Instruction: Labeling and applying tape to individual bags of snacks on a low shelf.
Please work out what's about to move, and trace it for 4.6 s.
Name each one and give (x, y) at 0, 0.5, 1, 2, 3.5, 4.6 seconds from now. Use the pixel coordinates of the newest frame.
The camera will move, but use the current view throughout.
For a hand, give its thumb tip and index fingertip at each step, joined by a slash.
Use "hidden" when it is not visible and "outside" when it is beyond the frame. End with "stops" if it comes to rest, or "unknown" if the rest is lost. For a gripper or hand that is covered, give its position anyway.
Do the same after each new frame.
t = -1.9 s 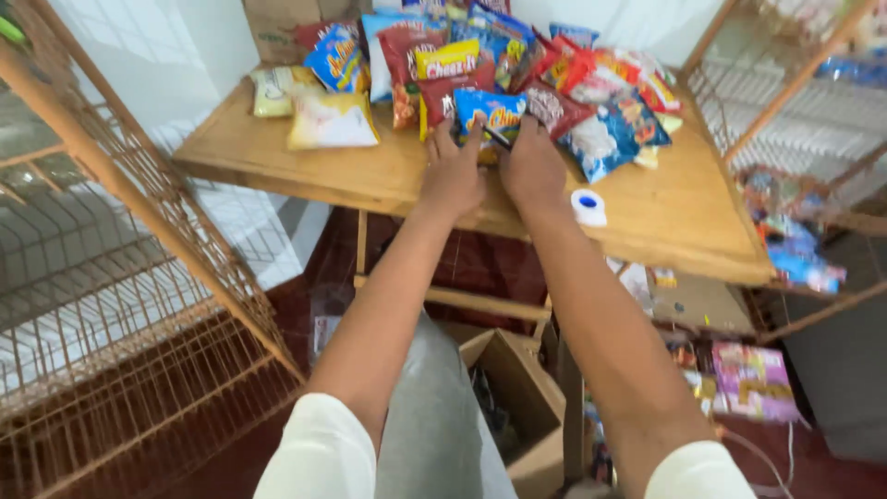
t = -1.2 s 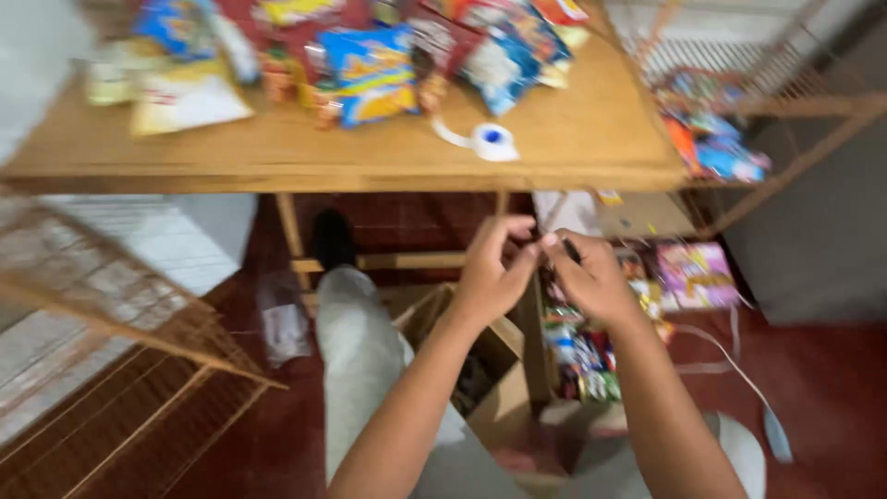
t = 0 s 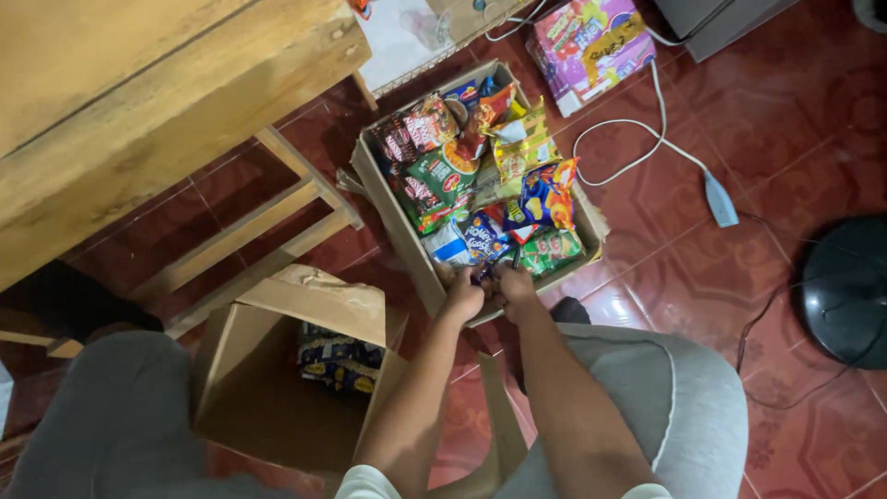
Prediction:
blue Mr. Chips snack bag: (448, 247) (449, 247) (466, 240) (377, 340) stops
black pen: hidden (483, 261) (497, 244) (416, 300) (415, 317) (417, 299)
left hand: (482, 284)/(480, 266) (478, 284)/(470, 266) (483, 285)/(470, 272) (357, 326)/(356, 309) (351, 313)/(354, 307) (360, 325)/(347, 309)
right hand: (496, 267)/(497, 264) (471, 267)/(477, 254) (485, 245)/(498, 239) (400, 301)/(405, 309) (398, 346)/(406, 329) (397, 324)/(402, 307)

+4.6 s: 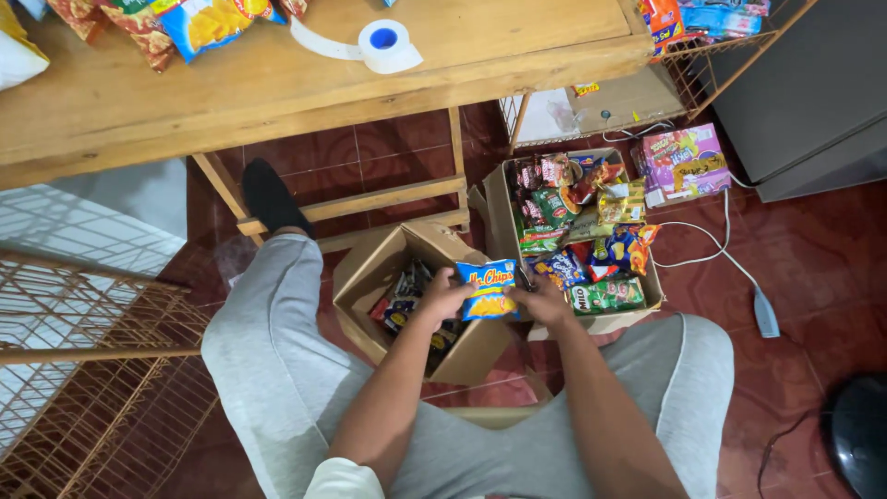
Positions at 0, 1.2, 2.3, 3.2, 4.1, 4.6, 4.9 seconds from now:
blue Mr. Chips snack bag: (488, 290) (489, 308) stops
white tape roll with blue core: (384, 42) (435, 67) (477, 286) (497, 260) (505, 257) stops
black pen: (524, 279) (420, 60) (517, 267) (537, 256) (519, 270) (516, 272) (512, 275)
left hand: (477, 284)/(465, 275) (374, 109)/(388, 70) (476, 294)/(474, 268) (477, 264)/(469, 251) (470, 262)/(473, 250) stops
right hand: (506, 291)/(508, 284) (404, 100)/(411, 48) (496, 285)/(495, 280) (501, 272)/(499, 261) (492, 274)/(500, 250) stops

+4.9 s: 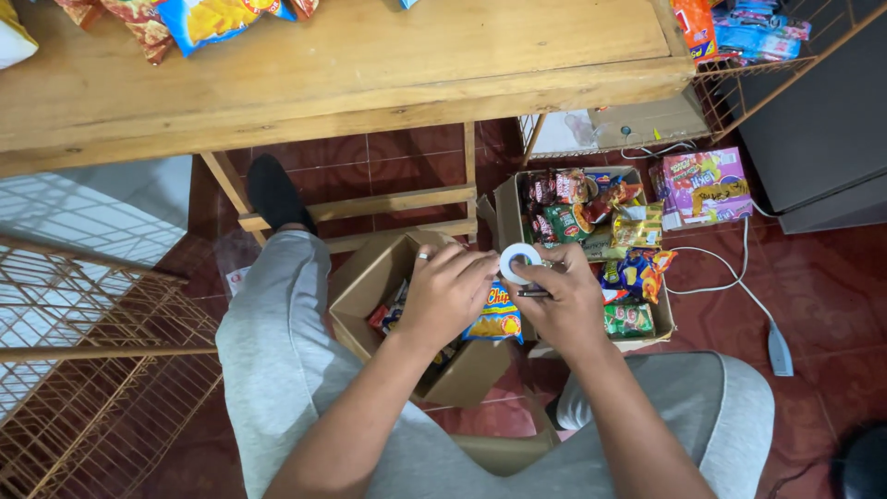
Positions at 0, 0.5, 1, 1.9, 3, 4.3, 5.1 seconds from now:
white tape roll with blue core: (520, 263) (516, 264) (519, 265) (526, 279) (474, 76) (398, 53) (398, 53)
black pen: (534, 292) (537, 289) (554, 274) (570, 269) (518, 97) (554, 264) (530, 277)
left hand: (489, 276)/(493, 263) (489, 273)/(489, 261) (489, 275)/(497, 265) (491, 271)/(474, 256) (444, 69)/(355, 20) (519, 275)/(506, 255) (487, 309)/(462, 277)
right hand: (509, 287)/(516, 264) (507, 287)/(514, 262) (511, 287)/(518, 270) (549, 275)/(545, 277) (476, 117)/(487, 101) (522, 266)/(523, 248) (516, 293)/(515, 293)

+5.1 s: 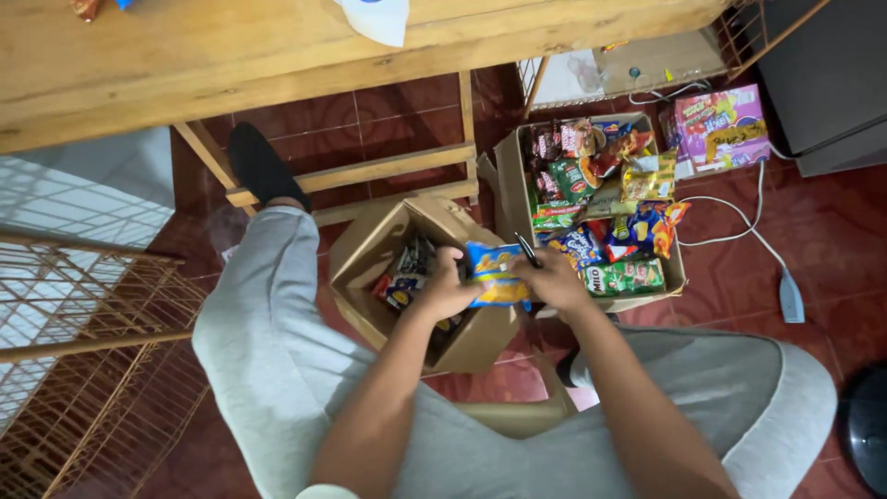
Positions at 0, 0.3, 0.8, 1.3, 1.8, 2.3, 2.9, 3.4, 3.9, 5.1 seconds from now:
blue Mr. Chips snack bag: (498, 274) (501, 274) (491, 255) (482, 245) (480, 246) (479, 246) (483, 250) (484, 252) (483, 253) (491, 260)
black pen: (528, 251) (532, 255) (550, 250) (527, 276) (510, 271) (504, 274) (529, 259) (528, 263) (523, 262) (561, 252)
left hand: (484, 285)/(457, 252) (487, 285)/(471, 257) (505, 300)/(488, 239) (501, 285)/(476, 218) (495, 282)/(469, 214) (488, 291)/(469, 212) (499, 295)/(472, 214) (503, 295)/(473, 216) (504, 293)/(470, 217) (507, 310)/(484, 218)
right hand: (513, 269)/(512, 269) (514, 269)/(511, 268) (520, 265)/(520, 265) (491, 283)/(493, 273) (486, 279)/(493, 265) (483, 278)/(503, 271) (496, 271)/(513, 234) (496, 279)/(529, 277) (484, 286)/(513, 250) (516, 270)/(537, 237)

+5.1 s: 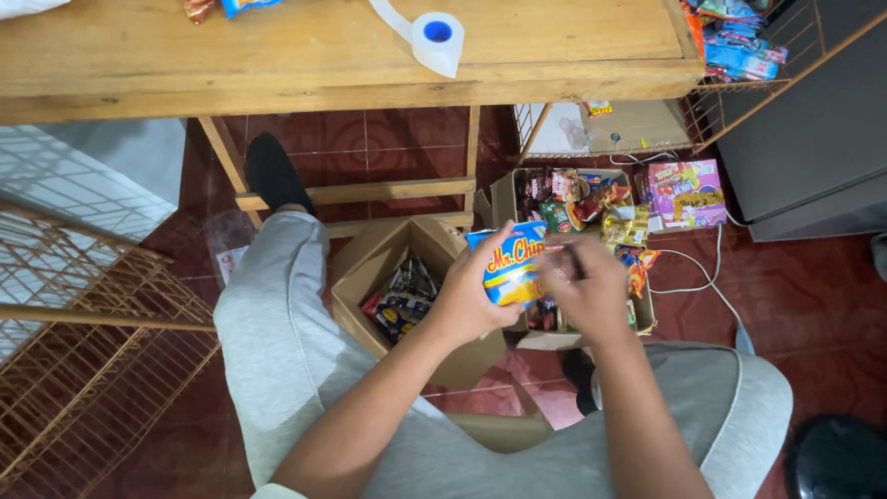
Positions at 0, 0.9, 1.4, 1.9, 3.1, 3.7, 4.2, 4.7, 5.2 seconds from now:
blue Mr. Chips snack bag: (510, 262) (506, 258) (499, 259) (496, 256) (431, 175) outside outside outside outside
black pen: (571, 262) (597, 324) (584, 326) (577, 326) hidden (388, 5) (443, 17) (711, 232) (663, 262)
left hand: (520, 309)/(509, 223) (528, 308)/(512, 221) (522, 304)/(509, 220) (523, 303)/(505, 217) (450, 220)/(392, 148) (353, 82)/outside (349, 79)/outside (560, 254)/(566, 216) (555, 282)/(558, 273)
right hand: (529, 276)/(550, 248) (526, 291)/(546, 305) (515, 292)/(538, 301) (508, 295)/(533, 309) (490, 189)/(503, 151) (375, 13)/outside (420, 17)/outside (692, 203)/(649, 213) (613, 303)/(593, 305)

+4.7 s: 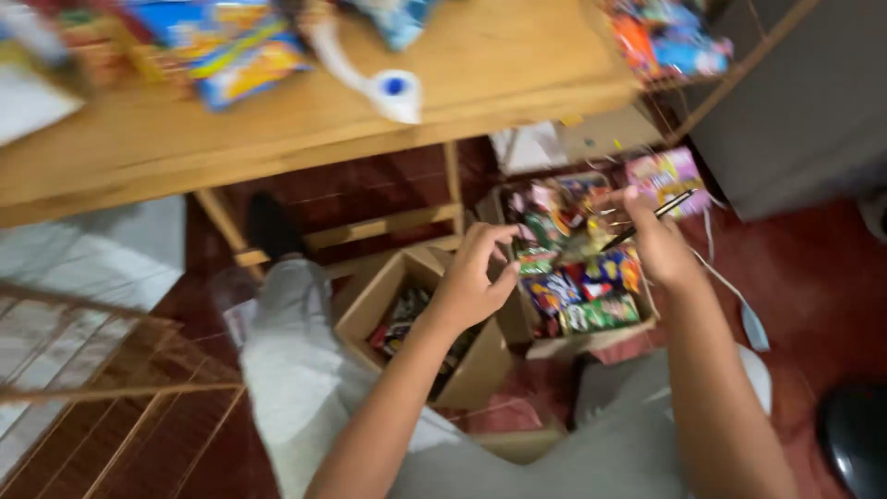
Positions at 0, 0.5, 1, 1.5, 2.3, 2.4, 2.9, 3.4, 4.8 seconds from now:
white tape roll with blue core: (395, 91) (395, 91) (395, 91) (395, 91) (395, 91) (395, 91) (395, 91) (395, 91) (356, 121)
black pen: (651, 218) (623, 251) (605, 273) (592, 288) (499, 281) (493, 284) (493, 287) (508, 282) (384, 113)
dark blue Roller Coaster snack bag: (552, 291) (552, 291) (549, 279) (556, 276) (459, 290) (456, 300) (453, 299) (455, 303) (446, 342)
left hand: (511, 262)/(508, 226) (539, 285)/(540, 276) (541, 295)/(522, 267) (554, 282)/(538, 267) (442, 280)/(433, 269) (437, 294)/(426, 281) (429, 298)/(430, 293) (430, 294)/(434, 293) (343, 130)/(357, 104)
right hand: (628, 193)/(595, 208) (596, 297)/(577, 302) (568, 289)/(558, 292) (580, 273)/(564, 275) (485, 286)/(485, 275) (478, 291)/(477, 283) (475, 294)/(471, 289) (489, 286)/(486, 288) (368, 138)/(377, 108)

